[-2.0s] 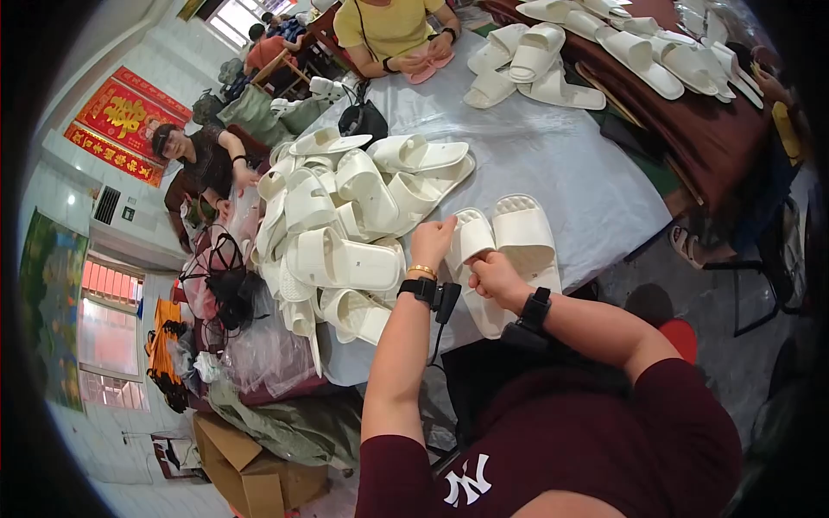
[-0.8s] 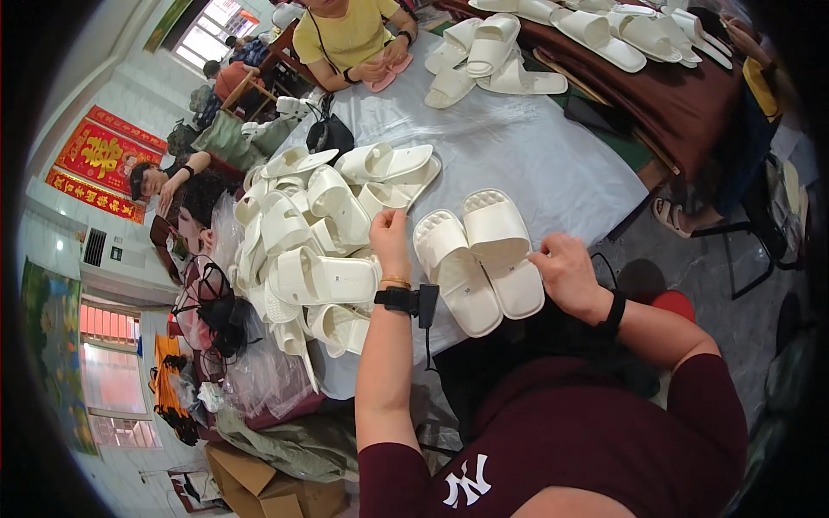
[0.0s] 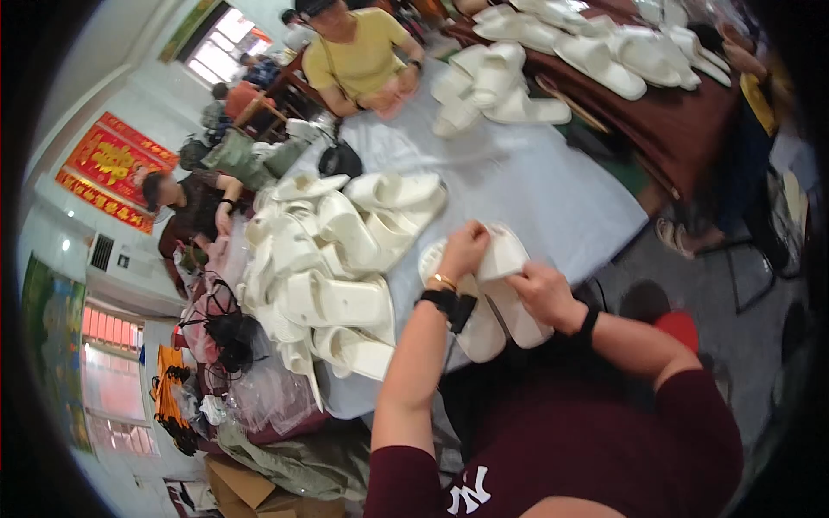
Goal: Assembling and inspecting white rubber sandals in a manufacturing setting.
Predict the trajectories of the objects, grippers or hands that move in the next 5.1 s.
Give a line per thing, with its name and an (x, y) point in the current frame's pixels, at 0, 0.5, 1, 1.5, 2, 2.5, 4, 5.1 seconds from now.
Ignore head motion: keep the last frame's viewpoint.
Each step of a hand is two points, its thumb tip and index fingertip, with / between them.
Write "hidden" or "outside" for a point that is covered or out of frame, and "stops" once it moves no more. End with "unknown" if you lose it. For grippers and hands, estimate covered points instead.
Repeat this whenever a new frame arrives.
left hand: (486, 234)/(484, 233) (501, 248)/(500, 246) (479, 233)/(478, 230) (464, 235)/(463, 232) (464, 239)/(465, 236) (468, 242)/(468, 239) (477, 237)/(476, 235) (481, 236)/(480, 231)
right hand: (520, 287)/(520, 286) (517, 302)/(512, 295) (514, 298)/(507, 284) (471, 242)/(467, 231) (480, 230)/(474, 229) (481, 229)/(474, 227) (486, 231)/(484, 232) (491, 225)/(491, 226)

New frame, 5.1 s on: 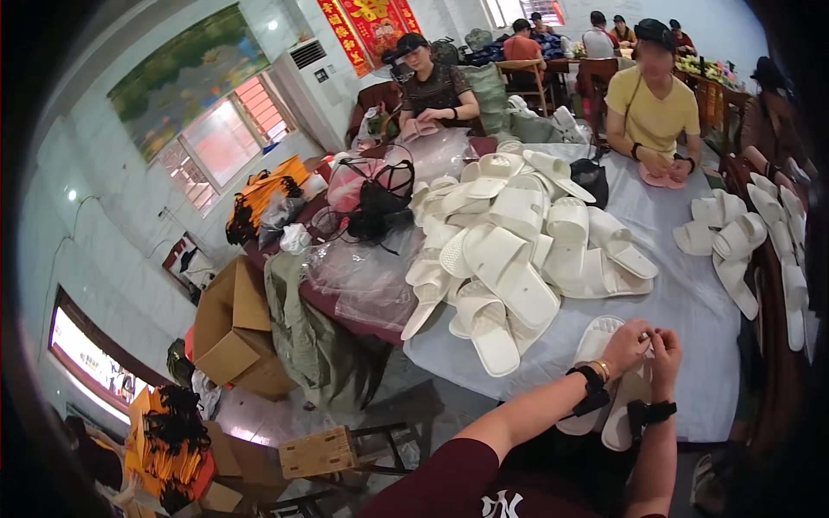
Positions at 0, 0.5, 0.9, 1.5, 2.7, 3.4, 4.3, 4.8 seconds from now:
white rubber sandal: (589, 369) (589, 369) (589, 369) (590, 368) (566, 232) (569, 235) hidden hidden
left hand: (648, 336)/(650, 332) (648, 340)/(647, 333) (646, 343)/(646, 339) (617, 384)/(599, 382) (566, 242)/(556, 231) (604, 335)/(604, 328) (592, 334)/(591, 332) (592, 333)/(592, 331)
right hand: (655, 334)/(654, 335) (652, 336)/(651, 340) (649, 339)/(648, 343) (676, 352)/(677, 346) (672, 357)/(669, 353) (673, 362)/(670, 359) (792, 334)/(797, 343) (803, 325)/(802, 324)

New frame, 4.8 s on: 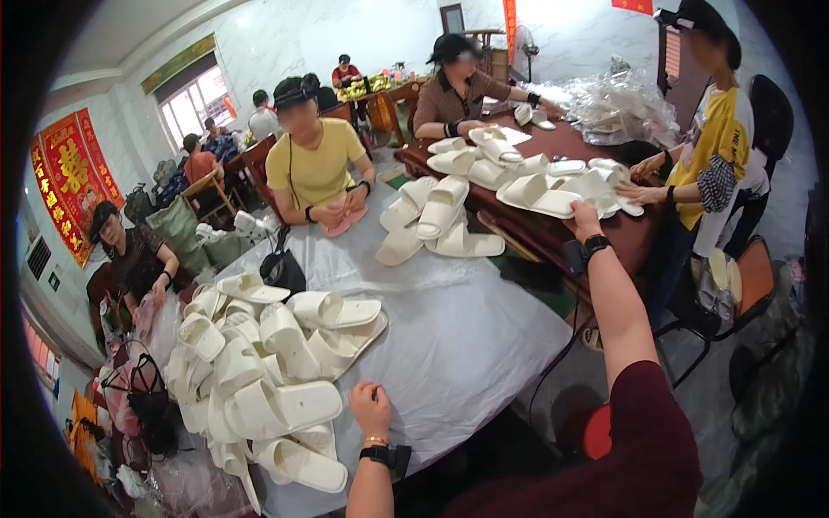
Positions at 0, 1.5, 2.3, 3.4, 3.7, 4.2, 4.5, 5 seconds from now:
white rubber sandal: (540, 198) (432, 360) (455, 376) stops
nested pair of white sandals: hidden (546, 253) (546, 253) (535, 238) (541, 248) (552, 183) (572, 189) (493, 264)
white rubber sandal: hidden (499, 273) (502, 265) (600, 222) stops
left hand: (379, 389)/(378, 388) (400, 406)/(371, 383) (389, 406)/(368, 385) stops
right hand: (571, 202)/(569, 201) (451, 352)/(455, 338) (499, 286)/(495, 264) (553, 269)/(562, 232) (552, 259)/(563, 248) (585, 191)/(589, 192) (581, 203)/(593, 189) (481, 283)/(478, 276)

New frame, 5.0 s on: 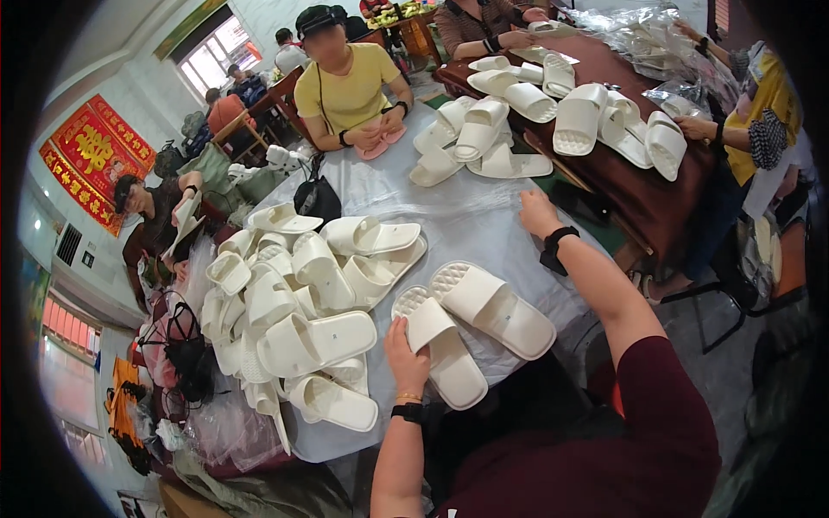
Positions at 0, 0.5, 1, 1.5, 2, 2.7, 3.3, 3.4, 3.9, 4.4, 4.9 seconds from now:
white rubber sandal: (492, 308) (492, 308) (492, 308) (492, 308) (492, 308) (492, 308) (492, 308) (492, 308) (481, 311) (486, 331) (486, 331)
left hand: (422, 343)/(403, 320) (422, 342)/(405, 318) (432, 334)/(411, 311) (468, 301)/(465, 302) (411, 345)/(409, 342) (451, 376)/(448, 369) (493, 409)/(488, 406) (485, 403)/(481, 401) (441, 362)/(444, 350) (397, 307)/(382, 308) (395, 301)/(386, 292)
right hand: (521, 209)/(518, 201) (490, 237)/(488, 237) (502, 256)/(504, 256) (488, 274)/(479, 269) (495, 239)/(482, 228) (515, 343)/(512, 341) (528, 365)/(527, 362) (526, 364)/(526, 362) (495, 316)/(486, 312) (477, 250)/(485, 251) (459, 256)/(459, 254)

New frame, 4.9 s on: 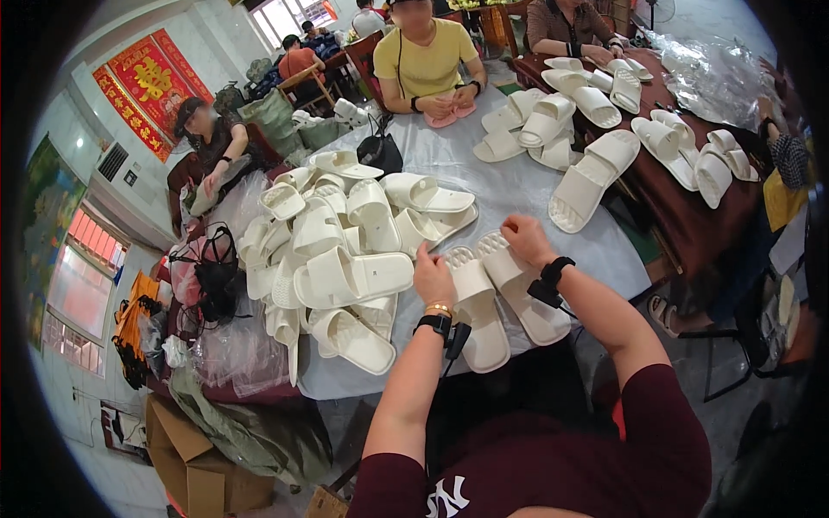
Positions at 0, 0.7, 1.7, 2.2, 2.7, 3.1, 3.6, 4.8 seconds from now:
white rubber sandal: (475, 308) (475, 308) (475, 308) (475, 308) (475, 308) (475, 308) (475, 308) (429, 297)
white rubber sandal: (523, 287) (523, 287) (523, 287) (523, 287) (523, 287) (523, 287) (523, 287) (482, 273)
left hand: (439, 259)/(432, 249) (474, 254)/(474, 251) (480, 256)/(480, 254) (476, 256)/(476, 256) (474, 259)/(475, 258) (475, 258)/(475, 258) (477, 259)/(477, 259) (435, 207)/(436, 215)
right hand: (507, 231)/(508, 230) (492, 240)/(488, 239) (492, 249)/(488, 248) (487, 251)/(484, 250) (486, 252)/(483, 252) (486, 253)/(481, 252) (485, 254)/(482, 252) (555, 243)/(551, 241)

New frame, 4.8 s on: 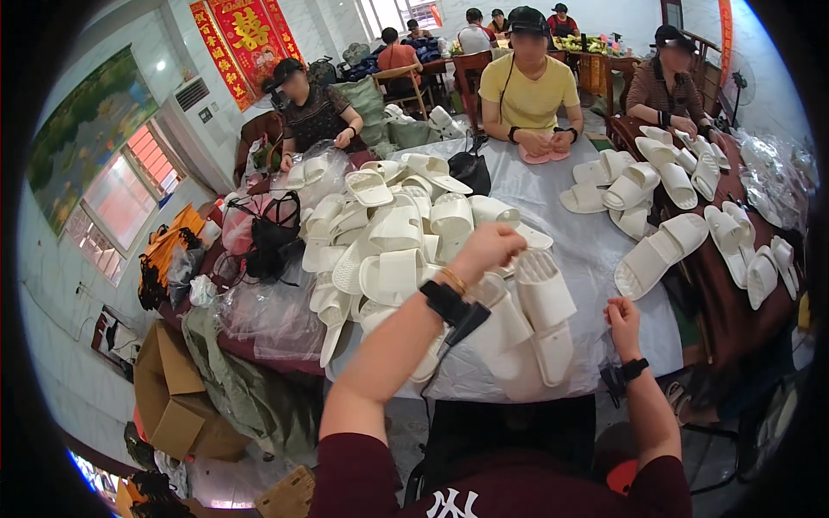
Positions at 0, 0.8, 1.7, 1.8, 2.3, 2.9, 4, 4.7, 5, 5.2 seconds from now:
white rubber sandal: (499, 324) (423, 229) (431, 234) stops
white rubber sandal: (547, 315) (466, 195) stops
nested pair of white sandals: (659, 255) (659, 255) (659, 255) (659, 255) (659, 255) (659, 255) (660, 255) (643, 278) (651, 286) (658, 295)
left hand: (523, 241)/(520, 249) (450, 259)/(443, 230) (399, 458)/(398, 459) (409, 465)/(403, 470) (422, 454)/(416, 448) (445, 411)/(436, 407) (469, 435)/(459, 424) (506, 378)/(508, 362) (508, 358)/(510, 338) (531, 363)/(530, 342)
right hand: (611, 305)/(608, 302) (608, 319)/(606, 316) (589, 454)/(590, 455) (581, 465)/(579, 462) (595, 437)/(592, 433) (586, 335)/(583, 331) (661, 289)/(666, 273) (638, 299)/(648, 295) (645, 294)/(656, 297) (637, 300)/(648, 302)

